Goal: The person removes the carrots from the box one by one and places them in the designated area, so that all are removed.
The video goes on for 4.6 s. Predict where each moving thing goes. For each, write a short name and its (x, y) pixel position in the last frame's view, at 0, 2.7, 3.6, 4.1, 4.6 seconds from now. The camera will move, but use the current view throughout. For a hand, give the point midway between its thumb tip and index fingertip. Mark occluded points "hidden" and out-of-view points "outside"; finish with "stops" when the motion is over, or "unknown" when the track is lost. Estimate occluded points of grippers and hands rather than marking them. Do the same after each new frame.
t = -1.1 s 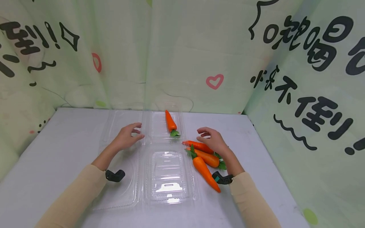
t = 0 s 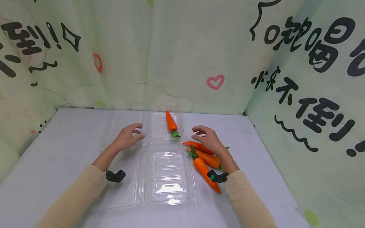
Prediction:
right hand: (199, 132) (190, 128) (187, 127) (184, 126) (181, 126)

